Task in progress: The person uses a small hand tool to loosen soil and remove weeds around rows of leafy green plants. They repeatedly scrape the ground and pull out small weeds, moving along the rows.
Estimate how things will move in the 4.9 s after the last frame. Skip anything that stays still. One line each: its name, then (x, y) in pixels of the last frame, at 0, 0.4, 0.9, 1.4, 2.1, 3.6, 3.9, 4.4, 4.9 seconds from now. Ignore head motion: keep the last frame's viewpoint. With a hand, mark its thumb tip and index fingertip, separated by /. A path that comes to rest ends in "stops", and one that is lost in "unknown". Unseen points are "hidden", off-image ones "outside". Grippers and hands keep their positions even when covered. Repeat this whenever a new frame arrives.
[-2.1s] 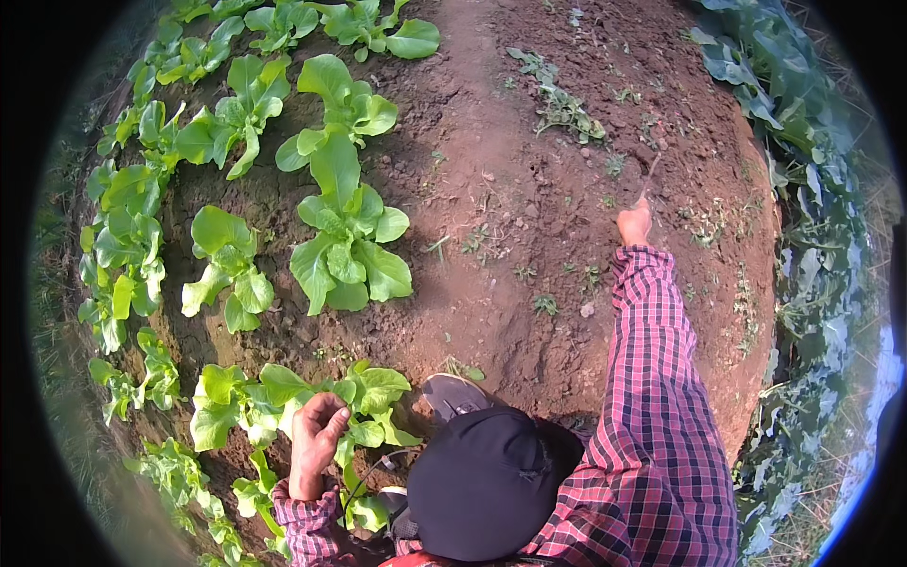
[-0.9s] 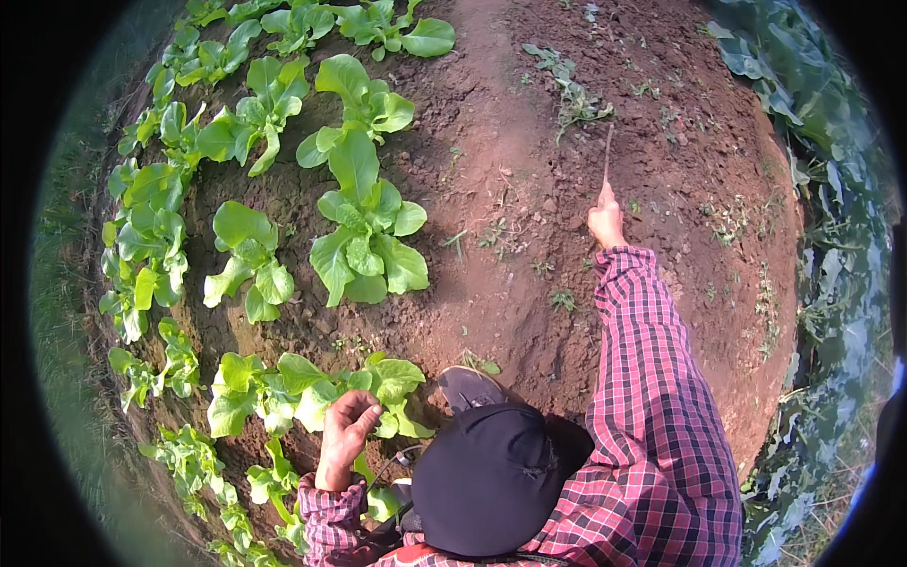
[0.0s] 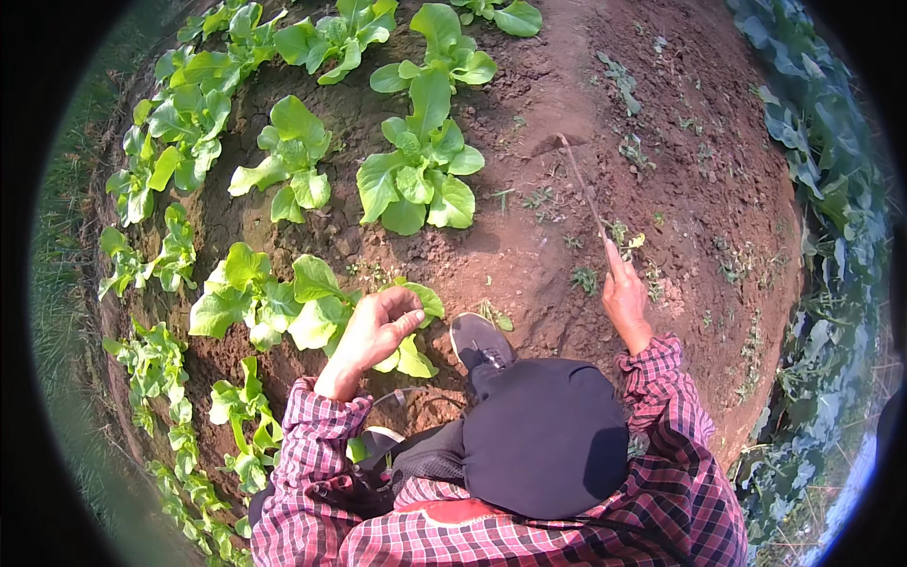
small metal hand hoe with wooden handle: (591, 207) (593, 264) (536, 164) (588, 207) (539, 204) (500, 283) (424, 272) (385, 279) (330, 221)
left hand: (421, 315)/(416, 315) (411, 318)/(407, 320) (422, 314)/(417, 314) (434, 309)/(431, 288) (402, 304)/(374, 282) (385, 338)/(388, 313) (387, 340)/(389, 313) (390, 340)/(381, 296) (296, 353)/(296, 356)
right hand: (613, 276)/(611, 240) (624, 335)/(617, 299) (567, 218)/(556, 184) (596, 264)/(602, 229) (570, 275)/(570, 240) (574, 292)/(536, 280) (496, 283)/(458, 272) (455, 293)/(417, 280) (402, 220)/(365, 210)

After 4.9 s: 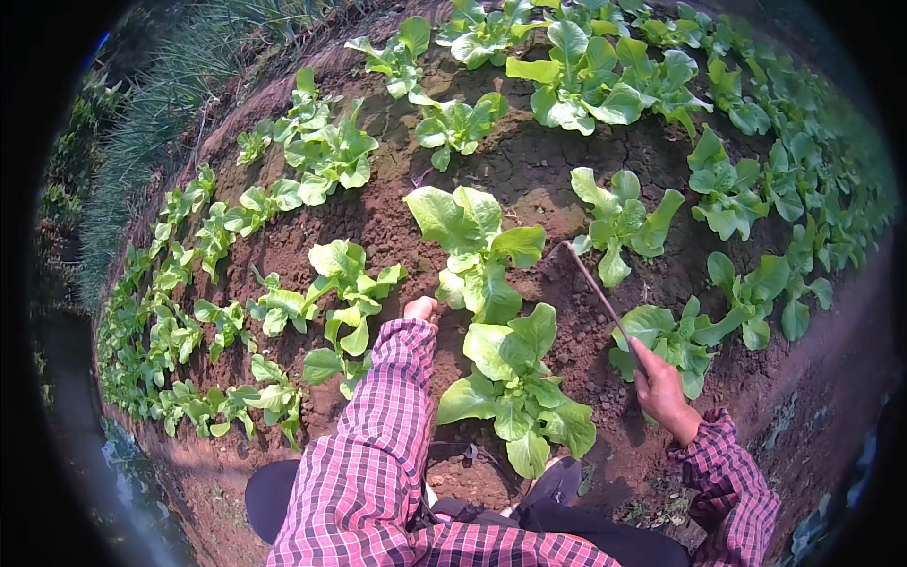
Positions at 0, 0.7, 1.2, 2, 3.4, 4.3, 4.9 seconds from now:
small metal hand hoe with wooden handle: (607, 306) (543, 217) (569, 206) (587, 335) (500, 245) (568, 267) (609, 203)
left hand: (437, 307)/(434, 309) (455, 311)/(453, 317) (458, 316)/(455, 321) (462, 304)/(458, 310) (466, 313)/(464, 320) (461, 316)/(458, 321) (453, 308)/(454, 315)
right hand: (641, 374)/(636, 339) (549, 274)/(555, 243) (578, 264)/(581, 231) (590, 396)/(597, 362) (524, 305)/(510, 264) (595, 312)/(585, 282) (590, 236)/(607, 220)

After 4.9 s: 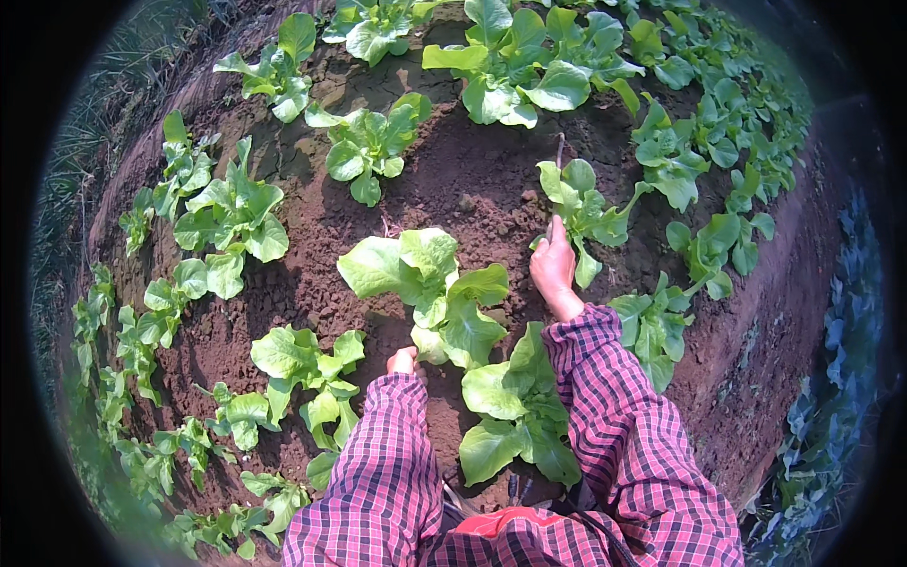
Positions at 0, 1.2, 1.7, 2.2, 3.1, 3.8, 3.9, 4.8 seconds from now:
small metal hand hoe with wooden handle: (556, 198) (527, 234) (600, 138) (603, 260) (631, 248) (636, 187) (632, 203) (560, 367)
right hand: (543, 239)/(556, 216) (514, 294)/(531, 260) (596, 171)/(604, 150) (606, 307)/(610, 275) (638, 305)/(643, 272) (633, 236)/(643, 212) (628, 256)/(636, 232) (544, 425)/(564, 394)

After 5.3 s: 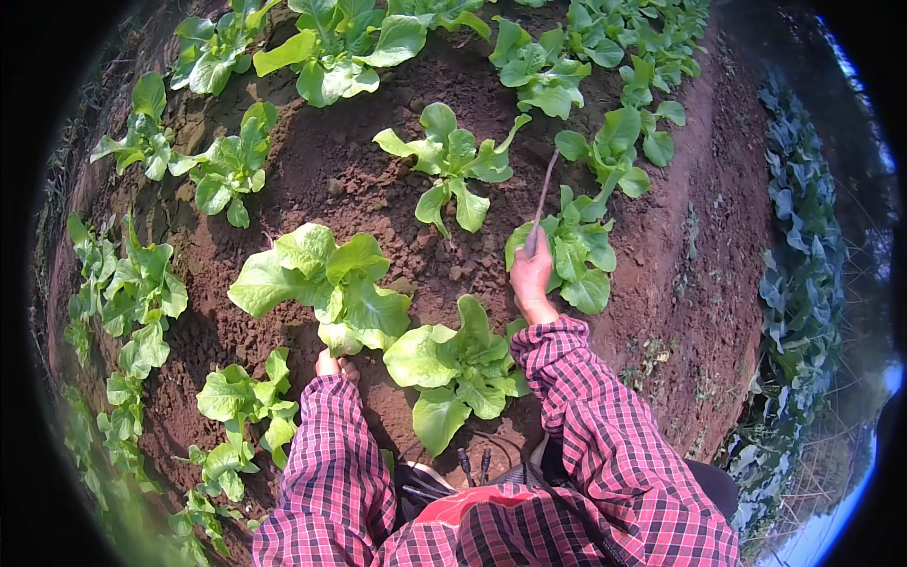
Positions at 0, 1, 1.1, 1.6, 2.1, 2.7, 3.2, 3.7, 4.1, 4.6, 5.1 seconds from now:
small metal hand hoe with wooden handle: (540, 210) (517, 355) (519, 344) (408, 201) (572, 333) (609, 373) (673, 446) (673, 446) (673, 446) (554, 342) (561, 324)
left hand: (333, 338)/(337, 349) (335, 336)/(337, 348) (338, 335)/(340, 348) (339, 341)/(344, 347) (334, 348)/(327, 356) (331, 364)/(309, 376) (375, 397)/(350, 383) (394, 388)/(369, 374) (397, 382)/(372, 366) (431, 434)/(410, 415) (501, 412)/(483, 386)
right hand: (519, 248)/(538, 224) (529, 415)/(535, 383) (535, 407)/(536, 377) (441, 256)/(433, 223) (604, 376)/(595, 344) unknown

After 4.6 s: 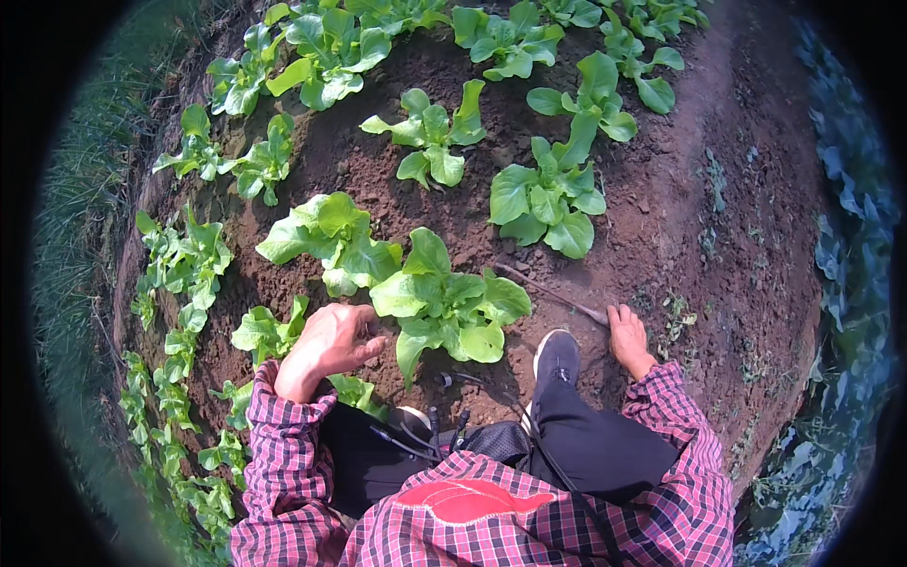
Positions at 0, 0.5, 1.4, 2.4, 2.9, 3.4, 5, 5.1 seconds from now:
small metal hand hoe with wooden handle: (564, 301) (556, 274) (549, 156) (546, 138) (644, 236) (620, 238) (639, 195) (643, 201)
left hand: (379, 345)/(367, 329) (453, 338)/(443, 314) (505, 226)/(488, 216) (566, 214)/(554, 210) (552, 211)/(542, 208) (551, 212)/(539, 214) (453, 280)/(441, 272) (452, 279)/(440, 271)
right hand: (616, 333)/(613, 311) (606, 307)/(608, 294) (596, 181)/(582, 163) (588, 166)/(572, 143) (689, 267)/(672, 242) (663, 264)/(644, 242) (659, 232)/(657, 207) (663, 242)/(660, 217)

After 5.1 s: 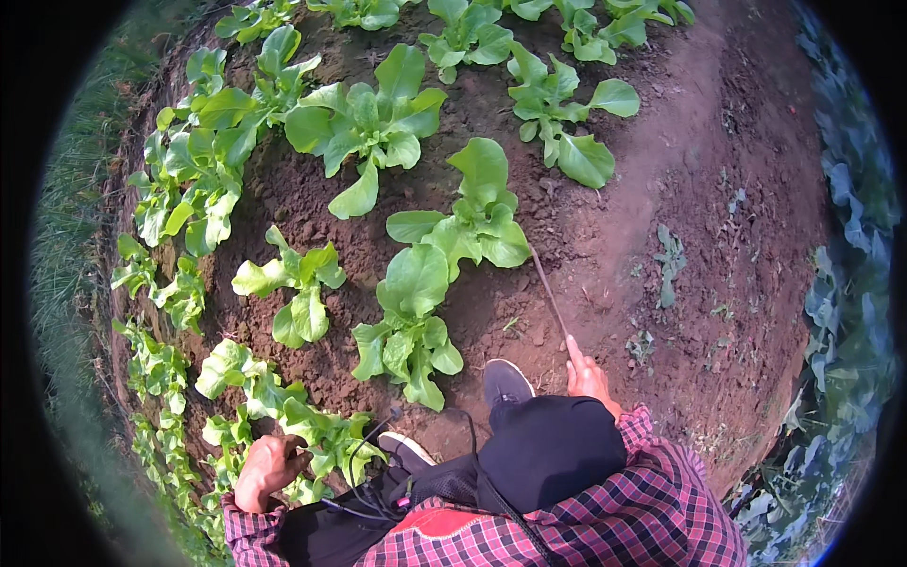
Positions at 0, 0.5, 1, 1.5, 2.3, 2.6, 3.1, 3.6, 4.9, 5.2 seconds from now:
small metal hand hoe with wooden handle: (554, 308) (506, 127) (511, 250) (462, 123) (462, 195) (457, 257) (321, 174) (288, 165) (291, 225) (379, 221)
left hand: (304, 460)/(299, 448) (270, 486)/(261, 478) (287, 507)/(279, 500) (295, 525)/(291, 521) (302, 524)/(296, 522) (301, 525)/(296, 521) (332, 559)/(327, 551) outside (343, 565)/(336, 556) (335, 562)/(328, 552)
right hand: (570, 361)/(572, 330) (518, 174)/(520, 148) (523, 286)/(521, 254) (482, 158)/(479, 135) (473, 246)/(472, 213) (488, 309)/(479, 279) (343, 206)/(343, 188) (315, 187)/(302, 169) (331, 238)/(314, 227) (430, 248)/(405, 228)

